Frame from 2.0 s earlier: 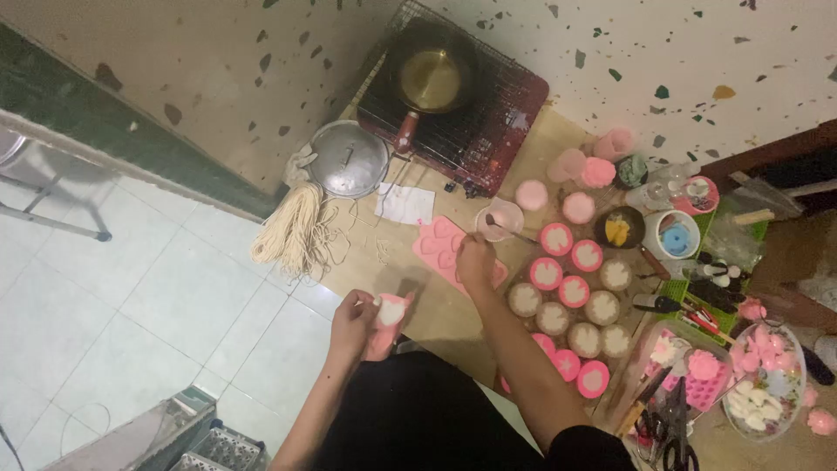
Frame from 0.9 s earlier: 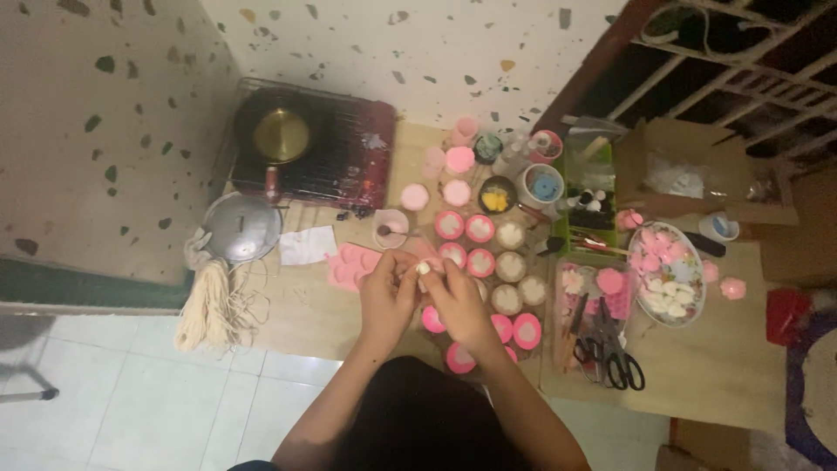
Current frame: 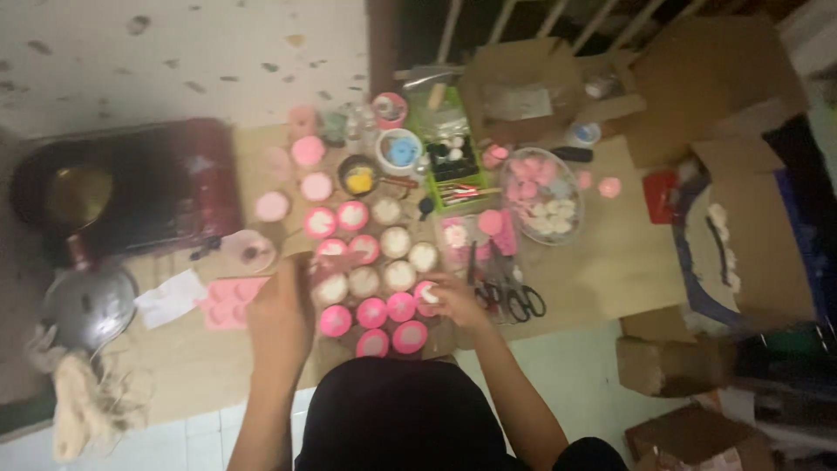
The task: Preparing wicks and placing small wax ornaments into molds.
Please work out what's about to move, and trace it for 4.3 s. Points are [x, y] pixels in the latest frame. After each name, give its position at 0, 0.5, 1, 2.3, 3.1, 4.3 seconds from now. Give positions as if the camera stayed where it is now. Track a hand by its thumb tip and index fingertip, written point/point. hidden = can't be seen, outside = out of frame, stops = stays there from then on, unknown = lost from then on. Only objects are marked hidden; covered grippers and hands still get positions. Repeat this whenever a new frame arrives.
pink silicone heart mold: [327, 268] [372, 295] [468, 257] [441, 226] [452, 229] [383, 236]
white wax heart: hidden hidden hidden [478, 249] [454, 263] hidden
left hand: [300, 279]/[305, 258] [352, 278]/[346, 271] [462, 227]/[461, 220] [448, 239]/[446, 227] [443, 235]/[448, 235] [371, 239]/[368, 225]
right hand: [429, 289]/[425, 280] [550, 239]/[550, 236] [507, 233]/[494, 209] [481, 222]/[464, 254] [451, 241]/[436, 247] [518, 213]/[512, 211]

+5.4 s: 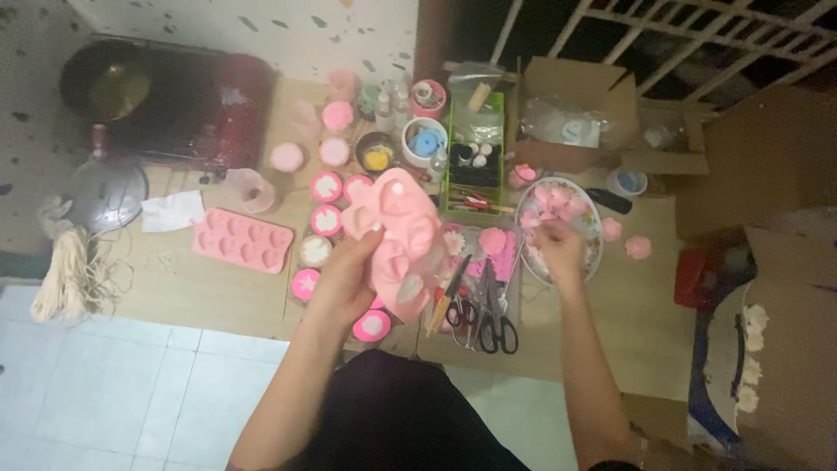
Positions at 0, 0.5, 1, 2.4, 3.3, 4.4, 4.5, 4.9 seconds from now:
pink silicone heart mold: [398, 242] [417, 263] [403, 240] [398, 246] [402, 245] [399, 244] [390, 239] [371, 256]
handful of white wax hearts: hidden hidden hidden [456, 305] [440, 305] [440, 291] [444, 287] [501, 285]
left hand: [377, 228]/[391, 221] [407, 247]/[410, 229] [422, 258]/[420, 245] [392, 238]/[401, 236] [404, 242]/[400, 238] [389, 233]/[389, 231] [379, 229]/[381, 229] [368, 251]/[371, 228]
right hand: [538, 232]/[539, 224] [442, 254]/[448, 233] [457, 237]/[432, 268] [456, 277]/[433, 297] [431, 260]/[417, 301] [442, 276]/[411, 289] [446, 272]/[411, 283] [516, 261]/[515, 258]

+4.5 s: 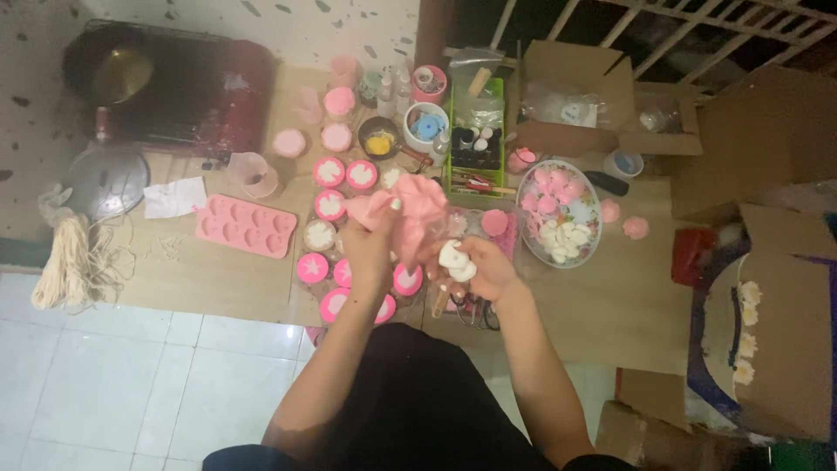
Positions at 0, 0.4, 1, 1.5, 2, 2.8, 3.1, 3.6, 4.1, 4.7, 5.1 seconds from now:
pink silicone heart mold: [403, 215] [401, 225] [461, 218] [473, 215] [463, 224] [443, 233] [447, 237] [458, 233] [375, 232] [258, 288] [262, 283]
handful of white wax hearts: [456, 260] [507, 261] [551, 261] hidden hidden hidden hidden hidden hidden hidden hidden
white wax heart: hidden hidden hidden [464, 252] [468, 252] [469, 254] [478, 255] [482, 255] [510, 254] [510, 271] [450, 288]
left hand: [393, 205]/[393, 205] [380, 229]/[381, 208] [410, 228]/[417, 216] [410, 228]/[425, 214] [422, 232]/[434, 217] [409, 227]/[426, 220] [413, 225]/[430, 214] [417, 224]/[434, 212] [355, 237]/[353, 219] [251, 290]/[256, 298] [391, 296]/[387, 279]
right hand: [459, 245]/[424, 258] [519, 239]/[517, 238] [558, 253]/[558, 250] [568, 257]/[571, 250] [473, 261]/[477, 263] [457, 269]/[467, 234] [480, 266]/[480, 236] [488, 267]/[481, 251] [518, 267]/[517, 255] [521, 279]/[511, 272] [463, 297]/[458, 287]

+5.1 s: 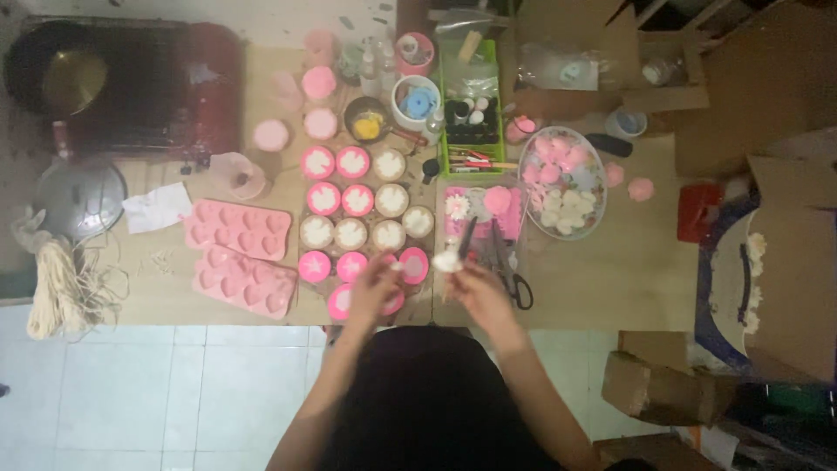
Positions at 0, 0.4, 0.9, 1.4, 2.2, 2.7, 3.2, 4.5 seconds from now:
white wax heart: [447, 262] [431, 270] [455, 255] [464, 244] [488, 238] [491, 241] [466, 232] [551, 225]
black-handled scissors: hidden hidden hidden [542, 268] [522, 300] [532, 300] [483, 260] [488, 260]
left hand: [388, 275]/[382, 258] [423, 263]/[429, 259] [438, 247]/[464, 231] [445, 235]/[469, 228] [490, 258]/[491, 218] [485, 255]/[490, 216] [460, 230]/[455, 225] [396, 258]/[395, 249]
right hand: [461, 270]/[456, 259] [440, 276]/[437, 270] [457, 270]/[464, 260] [534, 284]/[543, 277] [520, 327]/[543, 334] [520, 314]/[519, 317] [475, 274]/[483, 271] [556, 225]/[565, 219]

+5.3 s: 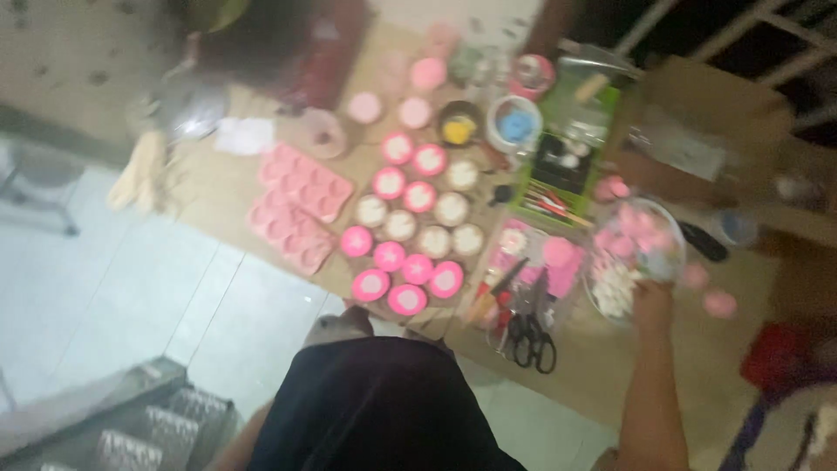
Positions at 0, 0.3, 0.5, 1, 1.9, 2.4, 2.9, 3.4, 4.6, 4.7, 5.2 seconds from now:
pink silicone heart mold: [290, 233] [290, 233] [290, 233] [272, 247] [284, 244] [284, 248] [284, 248] [284, 248] [129, 155] [95, 157] [23, 148]
short wick piece: hidden hidden hidden hidden hidden hidden hidden hidden [145, 169] [106, 162] [61, 138]
left hand: [301, 399]/[303, 392] [298, 333]/[306, 326] [323, 343]/[319, 346] [270, 242]/[273, 227] [267, 242]/[268, 237] [242, 276]/[247, 271] [245, 271]/[249, 267] [259, 249]/[264, 241] [162, 144]/[158, 143] [134, 142]/[130, 137] [102, 137]/[98, 132]
right hand: [638, 288]/[641, 285] [625, 260]/[626, 259] [551, 246]/[556, 244] [314, 279]/[319, 257] [312, 258]/[320, 266] [248, 206]/[245, 202] [247, 210]/[248, 191] [239, 201]/[237, 196] [152, 189]/[140, 176] [117, 175]/[97, 164] [71, 154]/[53, 141]

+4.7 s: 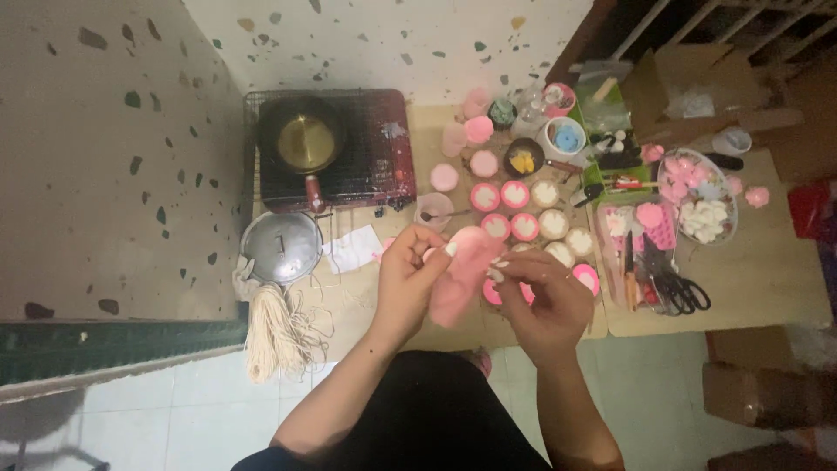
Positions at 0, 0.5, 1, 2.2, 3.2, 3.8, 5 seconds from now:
pink silicone heart mold: [463, 272] [450, 284] [444, 296] [429, 302] [434, 305] [429, 301] [430, 315]
short wick piece: [494, 268] [475, 260] [467, 273] hidden hidden hidden hidden
left hand: [449, 252]/[443, 249] [442, 256]/[435, 253] [441, 267]/[430, 271] [439, 287]/[417, 252] [435, 288]/[417, 260] [439, 285]/[438, 272] [437, 273]/[432, 277]
right hand: [501, 277]/[506, 270] [482, 272]/[485, 263] [472, 276]/[482, 265] [457, 287]/[482, 271] [462, 293]/[462, 270] [450, 292]/[447, 271] [454, 296]/[456, 285]

